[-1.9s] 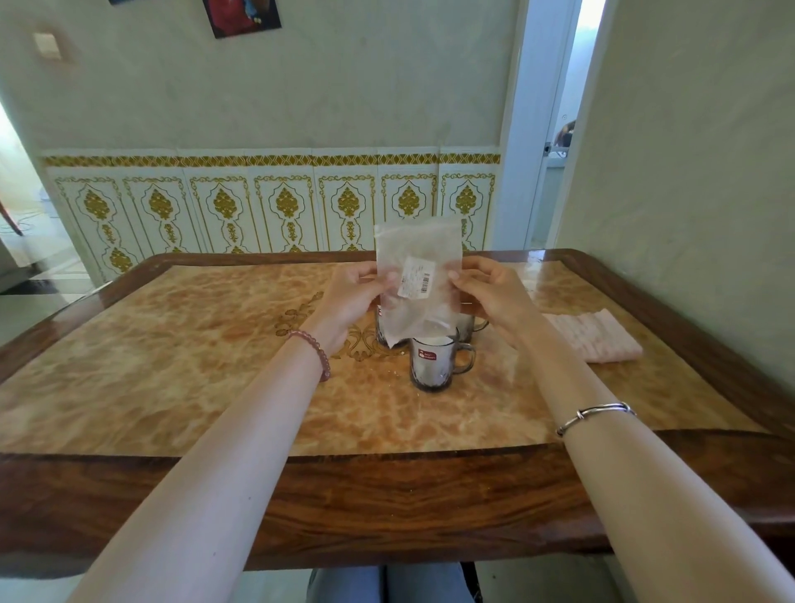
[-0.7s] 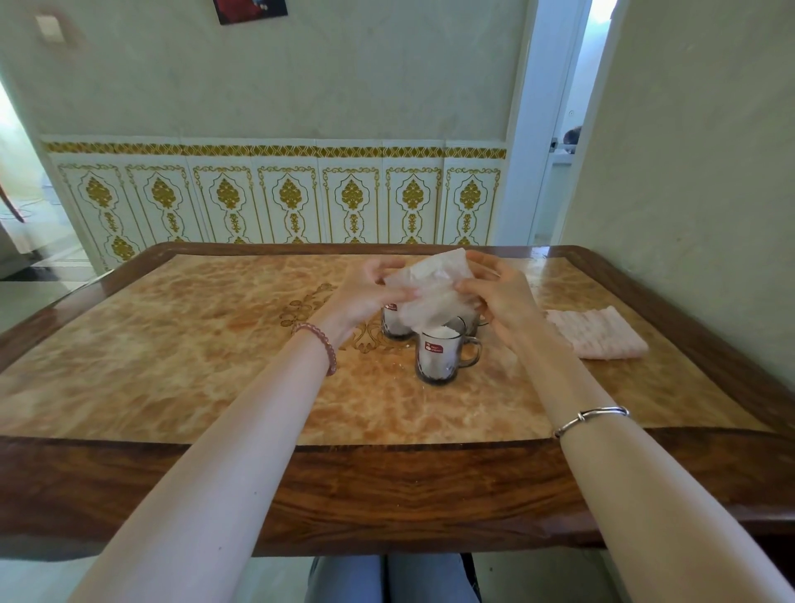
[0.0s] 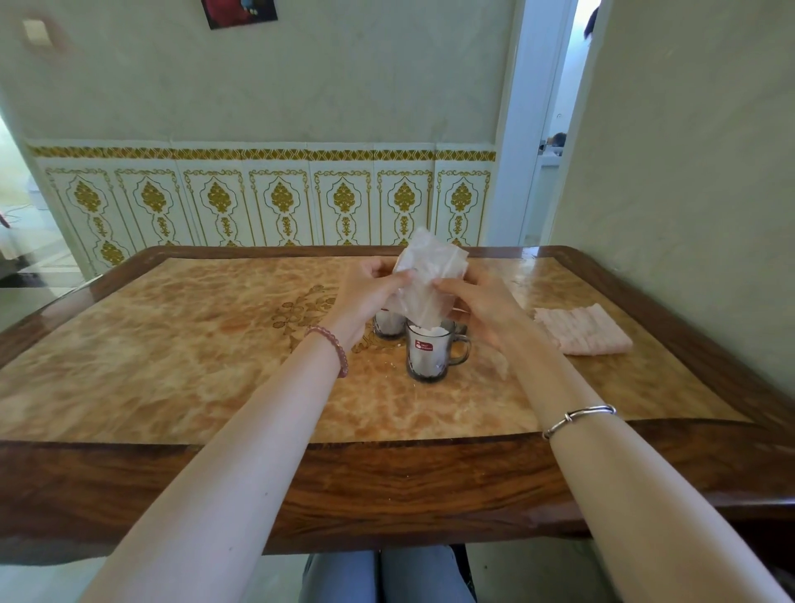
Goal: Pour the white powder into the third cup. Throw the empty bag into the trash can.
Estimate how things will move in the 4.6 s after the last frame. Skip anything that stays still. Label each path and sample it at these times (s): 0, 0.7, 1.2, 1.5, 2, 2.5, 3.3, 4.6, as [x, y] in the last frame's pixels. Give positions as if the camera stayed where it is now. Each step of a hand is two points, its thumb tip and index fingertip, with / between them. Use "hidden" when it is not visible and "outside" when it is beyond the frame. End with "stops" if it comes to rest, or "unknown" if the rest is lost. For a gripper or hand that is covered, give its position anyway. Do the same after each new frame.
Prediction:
translucent white plastic bag: [426, 276] [470, 309] [568, 343] [682, 419] outside outside outside hidden
left hand: [416, 272]/[414, 269] [432, 291]/[450, 287] [530, 330]/[525, 305] [605, 372]/[601, 342] [774, 508]/[771, 468] outside/[773, 580] [751, 468]/[744, 439] [405, 354]/[407, 328]
right hand: [432, 284]/[434, 271] [489, 308]/[475, 294] [588, 292]/[554, 318] [642, 376]/[644, 370] outside outside [781, 480]/[775, 472] [461, 357]/[455, 345]

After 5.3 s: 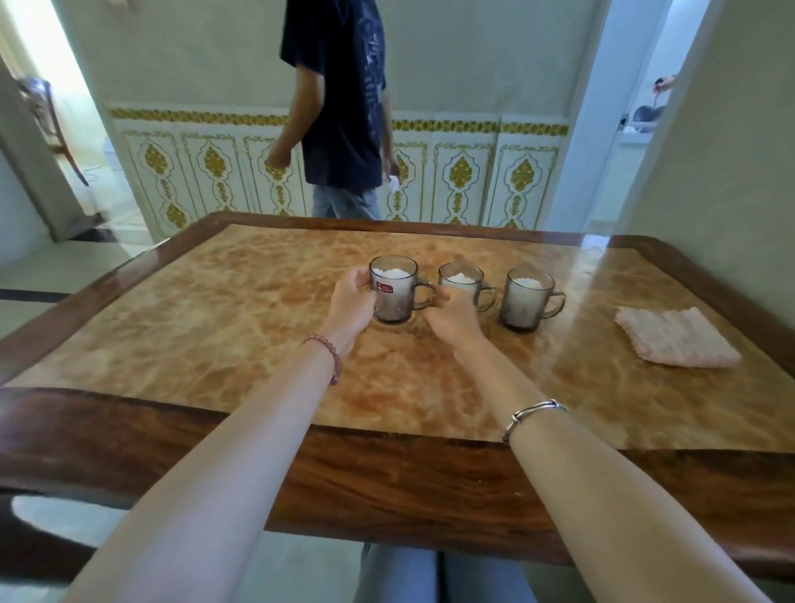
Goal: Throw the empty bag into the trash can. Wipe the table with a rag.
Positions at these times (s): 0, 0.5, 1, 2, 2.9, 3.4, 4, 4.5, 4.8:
folded pink rag: [677, 337] [677, 337] [677, 337] [668, 335] [654, 331] [546, 296] [402, 311] [391, 340] [427, 360]
left hand: [375, 292]/[379, 272] [373, 293]/[376, 270] [391, 297]/[381, 278] [633, 321]/[633, 308] [608, 338]/[610, 325] [480, 322]/[487, 307] [351, 333]/[350, 316] [350, 338]/[352, 320] [367, 346]/[374, 328]
right hand: [422, 313]/[414, 297] [420, 315]/[411, 295] [444, 319]/[433, 305] [715, 347]/[725, 333] [660, 326]/[661, 333] [561, 309]/[569, 290] [414, 331]/[402, 326] [407, 344]/[393, 336] [440, 358]/[426, 366]

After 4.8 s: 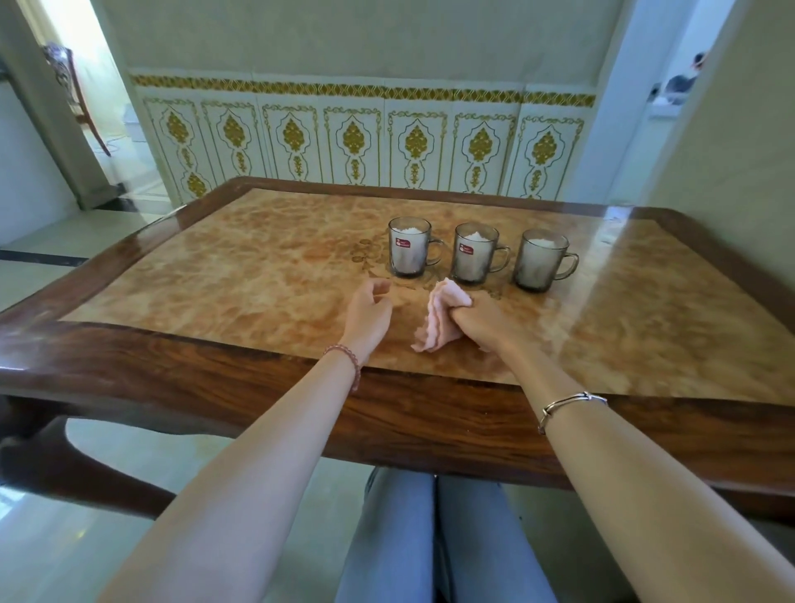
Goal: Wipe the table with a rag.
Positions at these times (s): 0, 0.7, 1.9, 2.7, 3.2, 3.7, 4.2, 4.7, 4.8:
folded pink rag: [441, 315] [476, 272] [568, 352] [534, 294] [567, 337] [664, 351] [686, 310] [643, 323] [651, 334]
left hand: [385, 297]/[391, 281] [422, 285]/[424, 273] [435, 303]/[444, 292] [464, 289]/[472, 282] [499, 303]/[503, 294] [566, 313]/[572, 308] [569, 294]/[574, 291] [588, 304]/[593, 299] [602, 309]/[606, 304]
right hand: [454, 309]/[440, 317] [490, 287]/[481, 283] [570, 339]/[561, 348] [551, 303]/[539, 297] [581, 331]/[562, 330] [687, 352]/[687, 365] [689, 320]/[687, 322] [658, 314]/[661, 305] [662, 325]/[666, 313]

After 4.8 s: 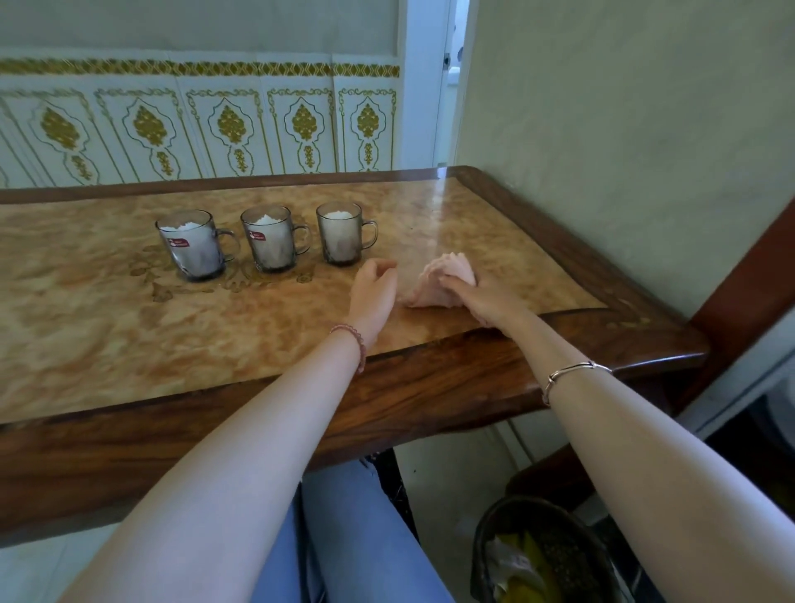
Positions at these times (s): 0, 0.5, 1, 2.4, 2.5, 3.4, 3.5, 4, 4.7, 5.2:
translucent white plastic bag: [508, 564] [508, 564] [508, 564] [508, 564] [508, 564] [512, 559] [505, 529] [502, 474] [496, 466] [495, 467]
folded pink rag: [441, 281] [500, 321] [487, 327] [487, 327] [487, 327] [487, 327] [487, 327] [487, 327] [507, 329] [502, 329]
woven trash can with liner: [542, 557] [542, 557] [542, 557] [542, 557] [545, 581] [537, 560] [536, 536] [527, 490] [513, 491] [515, 490]
left hand: [392, 268]/[398, 262] [482, 261]/[491, 257] [634, 360]/[652, 358] [553, 499]/[552, 500] [551, 500]/[550, 501] [565, 490]/[564, 494] [566, 486]/[566, 490] [573, 435]/[573, 437] [519, 367]/[502, 295] [486, 346]/[509, 322]
right hand: [440, 272]/[448, 260] [492, 333]/[503, 296] [631, 398]/[633, 380] outside outside outside [601, 589]/[602, 584] [612, 538]/[617, 514] [610, 530]/[616, 498] [605, 524]/[617, 496]

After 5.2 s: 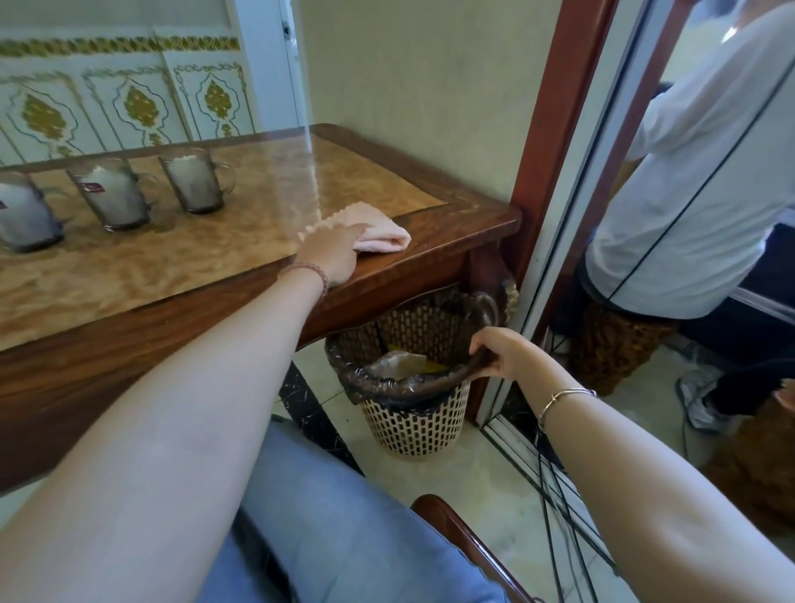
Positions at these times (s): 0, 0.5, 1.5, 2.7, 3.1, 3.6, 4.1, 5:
translucent white plastic bag: [397, 366] [398, 371] [393, 370] [387, 375] [392, 373] [389, 374] [403, 380] [431, 430]
folded pink rag: [363, 230] [431, 319] [307, 231] [431, 327] [425, 220] [356, 233] [351, 241] [359, 243]
woven trash can with liner: [412, 372] [415, 389] [411, 369] [412, 383] [413, 370] [409, 369] [424, 377] [445, 422]
left hand: [347, 241]/[365, 221] [411, 307]/[434, 312] [328, 241]/[323, 234] [405, 306]/[425, 317] [398, 199]/[415, 198] [385, 250]/[378, 255] [432, 259]/[430, 261] [419, 353]/[413, 335]
right hand: [470, 357]/[478, 338] [474, 364]/[476, 349] [471, 361]/[477, 346] [469, 362]/[469, 350] [469, 364]/[475, 348] [468, 366]/[473, 351] [480, 379]/[485, 366] [484, 443]/[488, 435]

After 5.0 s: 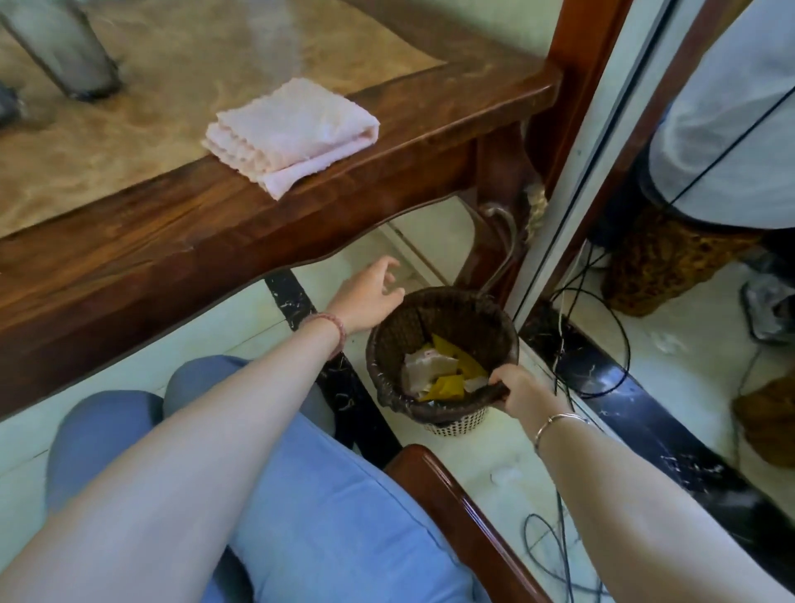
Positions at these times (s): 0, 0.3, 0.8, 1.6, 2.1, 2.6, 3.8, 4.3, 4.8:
translucent white plastic bag: [426, 369] [428, 381] [425, 394] stops
folded pink rag: [292, 134] [292, 134] [292, 134] [292, 134] [292, 134] [292, 134] [270, 131] [290, 140] [219, 30]
woven trash can with liner: [443, 361] [440, 369] [428, 382] [452, 381] stops
left hand: [405, 288]/[399, 263] [399, 310]/[393, 291] [401, 314]/[396, 299] [434, 283]/[434, 264] [441, 161]/[441, 131] [234, 80]/[236, 54] [193, 94]/[197, 124] [193, 134]/[185, 122] [186, 35]/[140, 65]
right hand: [486, 386]/[493, 376] [467, 401]/[476, 387] [456, 398]/[461, 402] [468, 334]/[477, 331] [462, 206]/[466, 205] [362, 94]/[363, 87] [245, 127]/[256, 142] [305, 125]/[339, 129] [242, 20]/[249, 14]

